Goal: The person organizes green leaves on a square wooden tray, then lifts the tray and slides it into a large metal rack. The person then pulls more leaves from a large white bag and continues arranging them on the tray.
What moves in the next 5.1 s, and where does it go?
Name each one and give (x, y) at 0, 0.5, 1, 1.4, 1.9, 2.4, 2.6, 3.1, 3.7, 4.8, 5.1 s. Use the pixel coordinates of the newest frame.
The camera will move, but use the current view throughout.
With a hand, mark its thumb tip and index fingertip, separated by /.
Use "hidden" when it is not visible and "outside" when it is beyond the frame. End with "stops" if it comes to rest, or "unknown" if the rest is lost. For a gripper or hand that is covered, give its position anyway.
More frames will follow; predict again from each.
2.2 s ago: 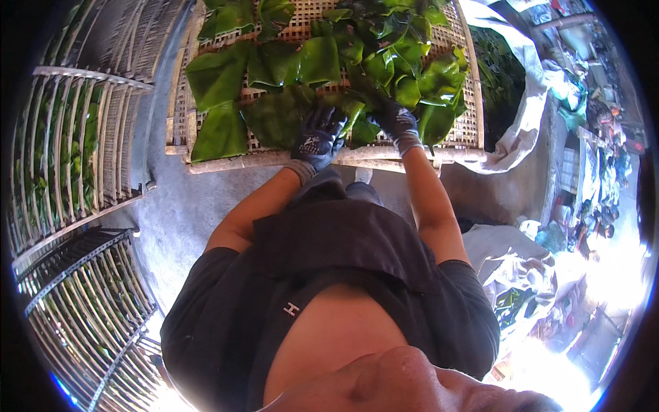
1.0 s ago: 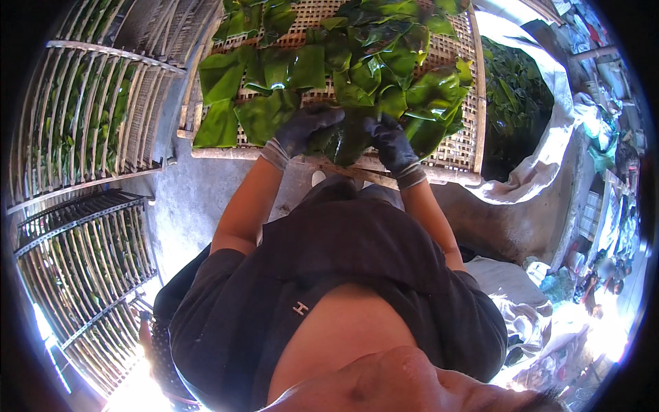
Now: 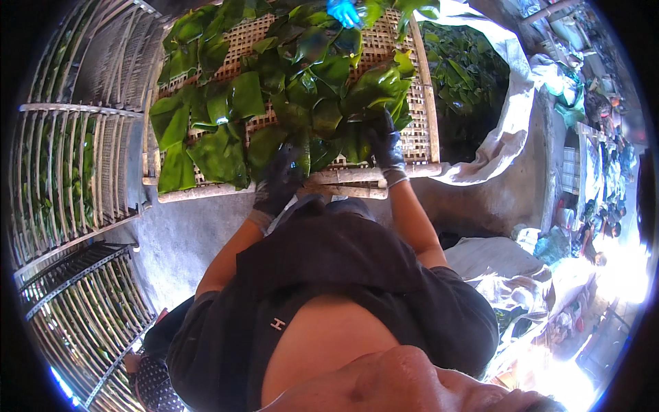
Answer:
square woven bamboo tray: (288, 82) (268, 78) (268, 85) (272, 91) (258, 88) (250, 86) (257, 81) (239, 80) (245, 85) (224, 81) (224, 81)
broad glossy green leaf: (377, 91) (377, 91) (377, 91) (377, 91) (377, 91) (377, 91) (377, 91) (377, 91) (377, 91) (362, 89) (343, 92)
dark green leaf: hidden hidden hidden hidden hidden hidden hidden hidden (282, 147) (274, 95) (261, 80)
left hand: (297, 171)/(293, 153) (200, 202)/(205, 201) (154, 152)/(156, 159) (146, 141)/(157, 147) (132, 133)/(143, 141) (124, 124)/(133, 130) (130, 119)/(139, 125) (112, 142)/(123, 138) (121, 143)/(128, 145) (276, 85)/(275, 82) (256, 61)/(260, 59)
right hand: (374, 134)/(384, 116) (434, 123)/(429, 124) (455, 115)/(451, 119) (468, 141)/(463, 144) (451, 150)/(445, 150) (450, 168)/(444, 168) (450, 178)/(453, 176) (427, 149)/(432, 143) (321, 118)/(337, 109) (408, 76)/(412, 68) (367, 91)/(377, 74)

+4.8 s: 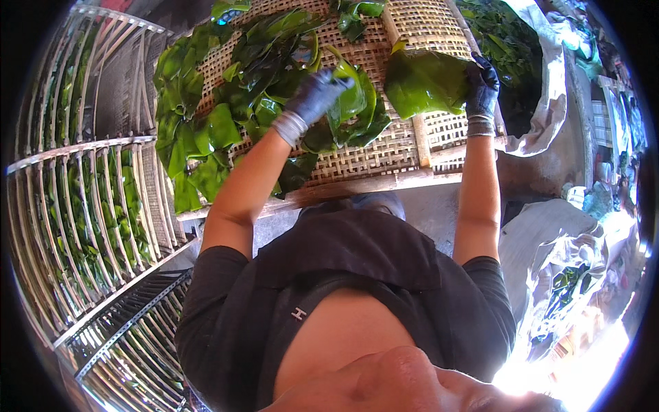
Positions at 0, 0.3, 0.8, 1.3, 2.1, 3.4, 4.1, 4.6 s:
broad glossy green leaf: (427, 82) (411, 87) (405, 86) stops
dark green leaf: (350, 98) (346, 84) (359, 118) (335, 149) (321, 155) (312, 159) (304, 163) (297, 161)
small green leaf piece: hidden hidden hidden hidden hidden hidden (348, 129) (349, 160)
left hand: (355, 88)/(350, 84) (344, 65)/(340, 62) (344, 139)/(355, 133) (285, 189)/(270, 168) (288, 191)/(275, 174) (304, 193)/(298, 170) (316, 192)/(314, 172) (340, 159)/(327, 134)
right hand: (470, 68)/(471, 59) (437, 85)/(441, 68) (393, 118)/(381, 106) (360, 177)/(346, 161) (296, 172)/(292, 165) (344, 156)/(343, 147) (375, 122)/(369, 114) (383, 161)/(382, 153)

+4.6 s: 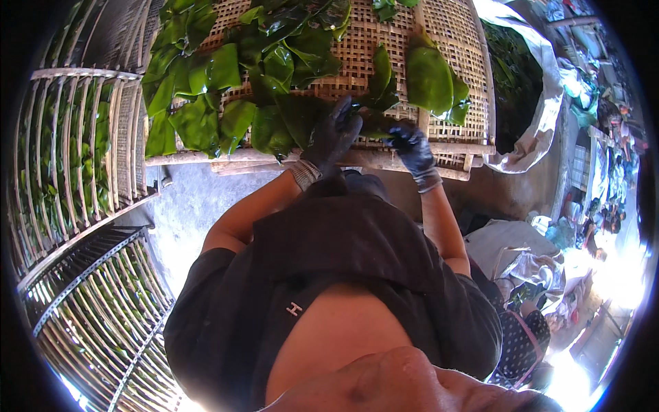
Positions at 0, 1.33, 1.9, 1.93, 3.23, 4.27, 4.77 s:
broad glossy green leaf: (428, 78) (428, 78) (428, 78) (428, 78) (439, 91) (403, 97) (391, 88)
small green leaf piece: (375, 126) (366, 137) stops
left hand: (360, 124)/(349, 98) (353, 147)/(356, 130) (355, 127)/(354, 108) (357, 126)/(356, 106) (428, 96)/(433, 86) (398, 70)/(401, 57) (370, 65)/(356, 44)
right hand: (391, 140)/(392, 131) (398, 111)/(399, 104) (408, 106)/(407, 98) (421, 97)/(420, 90) (453, 105)/(450, 93) (393, 131)/(398, 122) (396, 113)/(394, 107)

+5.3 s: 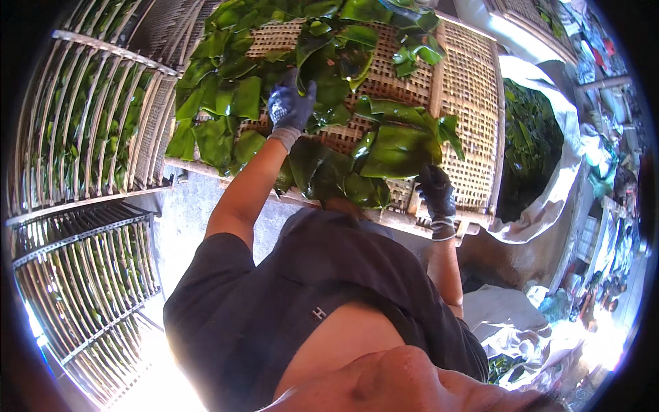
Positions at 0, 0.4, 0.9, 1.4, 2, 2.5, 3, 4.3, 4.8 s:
large squarish green leaf: (321, 80) (319, 65) (309, 76) (312, 147) (243, 138) (236, 127) (261, 113) (310, 109) (309, 116)
crumpled green leaf: hidden hidden hidden hidden (302, 97) (311, 109) (465, 107) (453, 116) (453, 116)
left hand: (317, 83)/(299, 70) (298, 49)/(297, 52) (300, 116)/(309, 101) (298, 139)/(313, 123) (239, 136)/(249, 129) (226, 127)/(240, 120) (255, 111)/(265, 102) (300, 105)/(305, 91) (292, 120)/(288, 106)
right hand: (422, 170)/(420, 168) (379, 147)/(377, 139) (323, 120)/(331, 97) (333, 151)/(330, 135) (297, 109)/(330, 83) (320, 91)/(322, 80) (508, 118)/(508, 99) (339, 111)/(340, 107) (323, 106)/(337, 94)

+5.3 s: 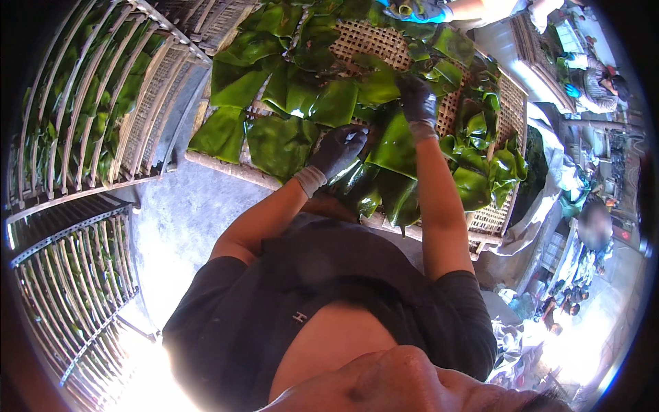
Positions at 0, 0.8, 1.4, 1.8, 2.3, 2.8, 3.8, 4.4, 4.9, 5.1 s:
glossy green leaf piece: (381, 82) (375, 130) (363, 159) (338, 165) (328, 176) (337, 139) (373, 106) (377, 100) stops
long green leaf piece: hidden hidden hidden hidden (401, 92) (413, 57) (428, 111) (400, 124) (399, 146) (393, 163)
left hand: (364, 140)/(366, 131) (380, 127)/(385, 127) (356, 154)/(363, 136) (323, 171)/(331, 157) (312, 177)/(320, 164) (339, 137)/(340, 124) (371, 105)/(365, 92) (388, 137)/(390, 133) (378, 153)/(375, 117) (381, 154)/(383, 139)
right hand: (394, 84)/(399, 77) (396, 155)/(401, 134) (375, 164)/(377, 144) (364, 142)/(358, 127) (363, 108)/(368, 87) (416, 72)/(421, 63) (433, 137)/(432, 124) (388, 153)/(397, 124) (398, 159)/(395, 144) (398, 153)/(396, 138)

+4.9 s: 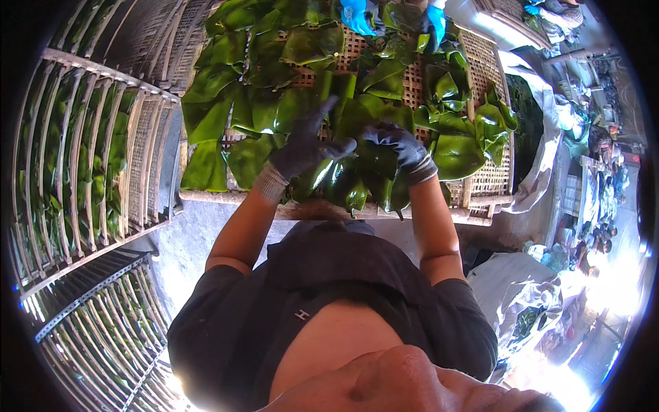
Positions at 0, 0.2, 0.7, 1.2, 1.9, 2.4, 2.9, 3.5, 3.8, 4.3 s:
long green leaf piece: (362, 132) (357, 151) (360, 123) (405, 141) (460, 100) (403, 74) (409, 81) stops
curled light green leaf: (384, 79) (384, 79) (384, 79) (384, 79) (378, 70) (337, 63) (362, 64) (394, 102) (383, 113) (416, 119)
left hand: (343, 146)/(332, 111) (346, 145)/(347, 130) (342, 127)/(345, 124) (397, 123)/(398, 118) (364, 56)/(362, 52) (317, 40)/(318, 30) (349, 71)/(347, 64) (387, 104)/(388, 88) (373, 104)/(372, 95) (379, 108)/(377, 99)
right hand: (371, 146)/(364, 131) (371, 139)/(364, 125) (344, 147)/(343, 130) (398, 152)/(394, 134) (448, 120)/(448, 105) (397, 90)/(393, 82) (359, 106)/(357, 95) (406, 99)/(393, 89) (394, 131)/(393, 114) (413, 121)/(415, 103)

